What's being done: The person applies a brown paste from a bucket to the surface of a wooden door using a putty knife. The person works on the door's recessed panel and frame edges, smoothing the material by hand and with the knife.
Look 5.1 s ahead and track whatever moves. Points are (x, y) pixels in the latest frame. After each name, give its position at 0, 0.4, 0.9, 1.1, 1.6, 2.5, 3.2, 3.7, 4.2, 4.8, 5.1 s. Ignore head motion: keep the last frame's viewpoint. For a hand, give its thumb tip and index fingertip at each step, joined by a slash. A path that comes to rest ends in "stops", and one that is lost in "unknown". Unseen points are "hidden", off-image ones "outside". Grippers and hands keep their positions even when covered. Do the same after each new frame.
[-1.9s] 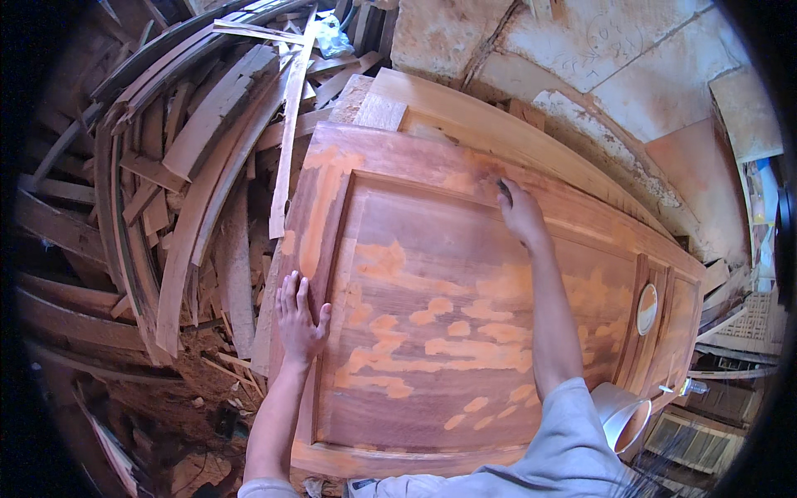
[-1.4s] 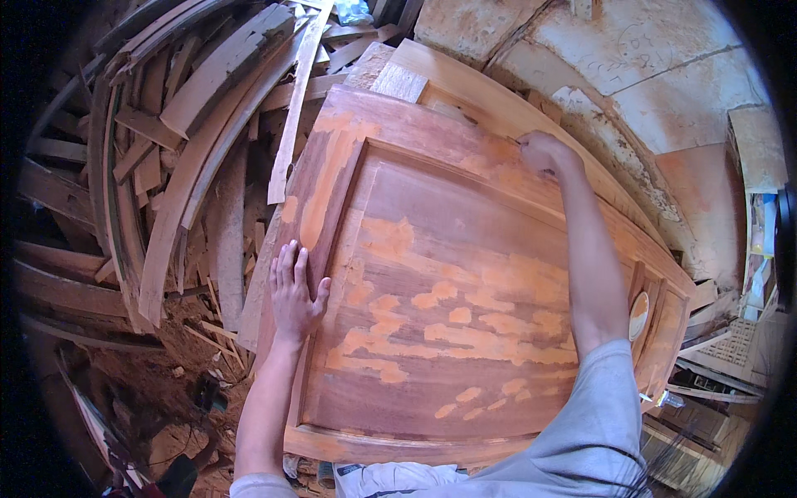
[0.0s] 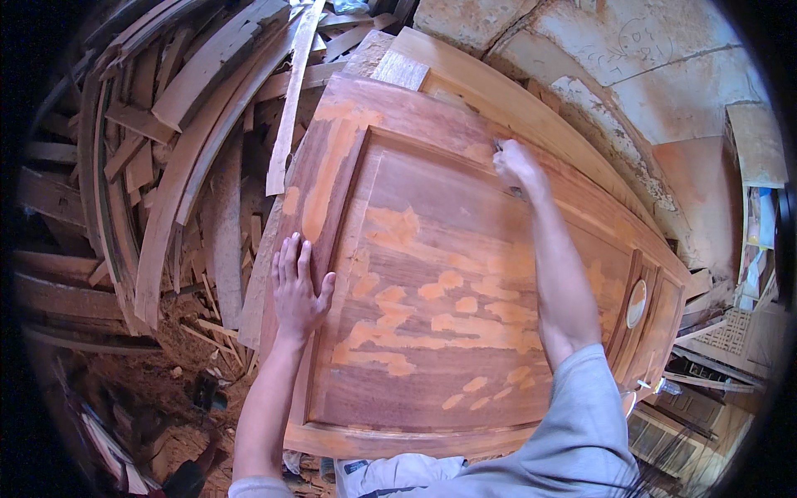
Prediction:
putty knife: (503, 157) (529, 191) (532, 147) (527, 136) (516, 128) (550, 182) (538, 152) (531, 152) (551, 194) (533, 162) (526, 142)
right hand: (494, 156)/(494, 157) (518, 170)/(511, 157) (511, 129)/(512, 142) (514, 130)/(522, 143) (507, 123)/(513, 134) (535, 163)/(529, 164) (528, 141)/(521, 145) (520, 141)/(521, 152) (534, 182)/(526, 174) (523, 156)/(524, 163) (517, 140)/(519, 145)

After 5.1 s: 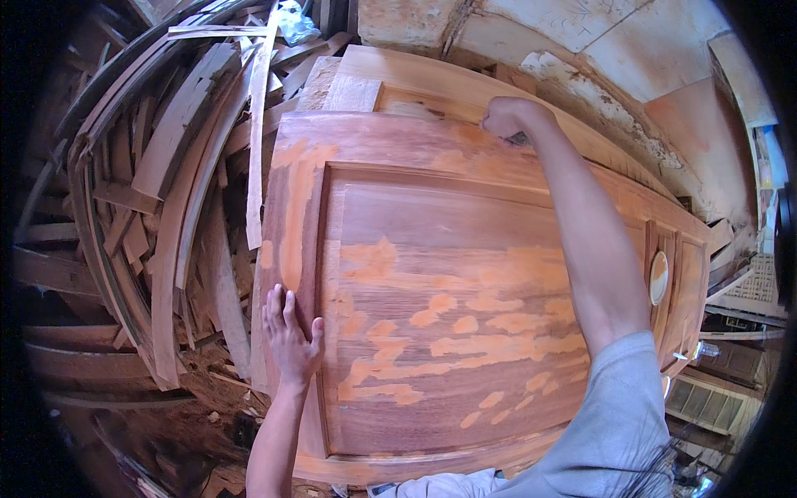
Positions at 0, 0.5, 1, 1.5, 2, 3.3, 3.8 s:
putty knife: (507, 134) (501, 133) (507, 153) (531, 300) (508, 465) (493, 460) (488, 439)
left hand: (317, 319)/(288, 292) (319, 319)/(289, 292) (321, 317)/(291, 290) (312, 314)/(284, 290) (311, 312)/(289, 290) outside/(419, 494) outside
right hand: (496, 134)/(500, 139) (493, 131)/(497, 135) (493, 156)/(506, 159) (544, 285)/(523, 283) (502, 465)/(497, 471) (491, 466)/(490, 455) (493, 440)/(480, 438)

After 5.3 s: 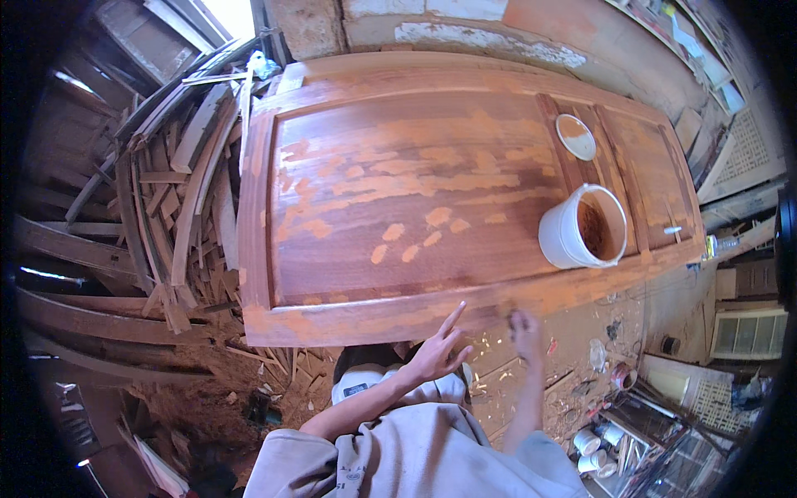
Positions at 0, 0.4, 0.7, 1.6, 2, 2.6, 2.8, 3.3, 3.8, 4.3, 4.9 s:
putty knife: (511, 316) (593, 246) (606, 258) (390, 73) (395, 78) (397, 76) (394, 76) (393, 74) (391, 78) (386, 77) (379, 78)
left hand: (467, 349)/(469, 333) (399, 274)/(396, 260) (346, 208)/(342, 197) (352, 57)/(360, 79) (347, 59)/(355, 77) (339, 58)/(350, 77) (338, 58)/(348, 71) (342, 61)/(349, 73) (341, 59)/(352, 72) (344, 60)/(354, 66) (347, 60)/(357, 72)
right hand: (514, 313)/(508, 319) (602, 274)/(598, 245) (610, 268)/(607, 257) (399, 70)/(392, 72) (401, 76)/(397, 76) (404, 74)/(400, 73) (400, 75)/(398, 73) (399, 73)/(396, 72) (396, 76)/(393, 77) (393, 74)/(392, 76) (385, 80)/(382, 79)

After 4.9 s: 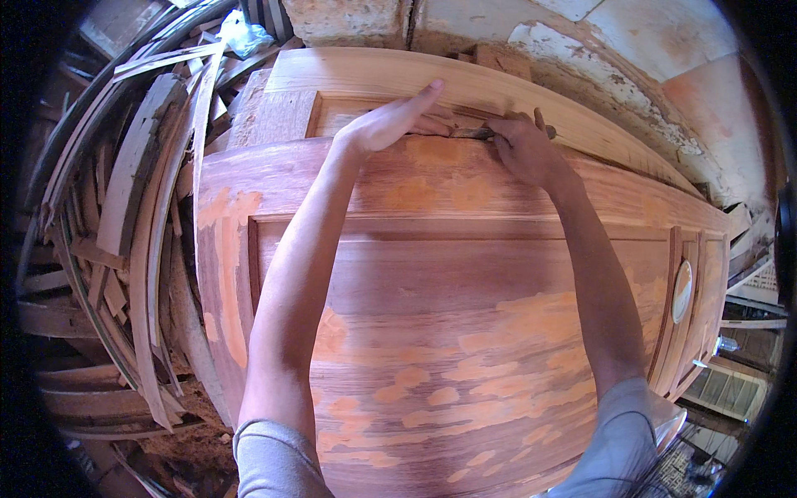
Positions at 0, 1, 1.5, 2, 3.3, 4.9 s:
putty knife: (484, 132) (484, 131) (515, 104) (495, 124) (444, 127) (509, 127)
left hand: (442, 86)/(440, 102) (434, 82)/(444, 102) (431, 77)/(441, 116) (435, 80)/(448, 109) (414, 77)/(412, 98) (434, 92)/(424, 126)
right hand: (497, 142)/(488, 133) (491, 136)/(488, 138) (524, 116)/(526, 111) (513, 127)/(502, 118) (469, 130)/(464, 127) (515, 147)/(503, 123)

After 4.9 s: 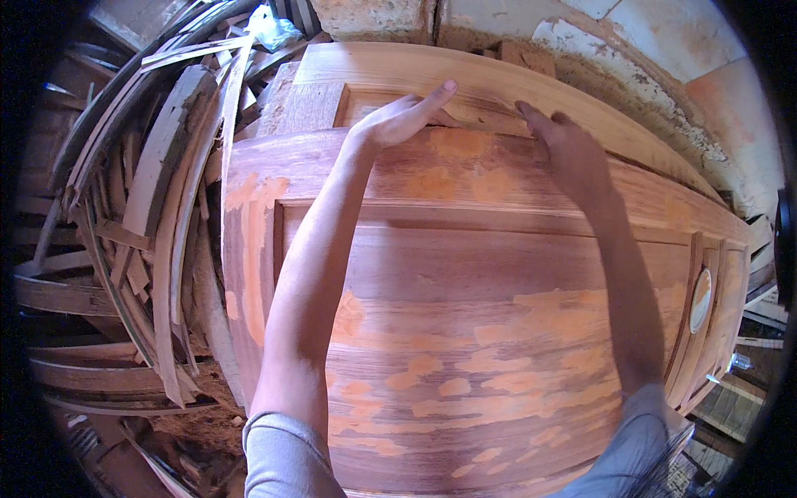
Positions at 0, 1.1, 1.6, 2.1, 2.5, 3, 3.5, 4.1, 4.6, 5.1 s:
putty knife: (530, 122) (479, 161) (475, 160) (481, 162) (482, 157) (480, 153) (480, 155) (464, 158) (424, 165) (463, 167)
right hand: (536, 141)/(525, 118) (475, 189)/(482, 160) (471, 185)/(478, 156) (478, 193)/(485, 170) (480, 190)/(487, 165) (480, 185)/(486, 157) (475, 185)/(486, 153) (456, 191)/(470, 159) (429, 200)/(439, 181) (460, 196)/(470, 176)

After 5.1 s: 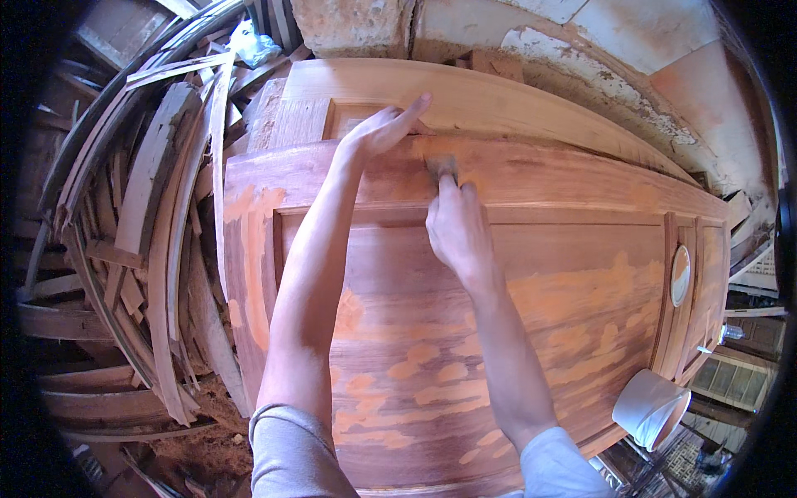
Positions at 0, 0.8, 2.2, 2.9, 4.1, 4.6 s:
right hand: (441, 196)/(448, 178) (436, 194)/(445, 173) (432, 192)/(442, 168) (434, 186)/(442, 160) (437, 191)/(445, 163) (451, 187)/(459, 160)

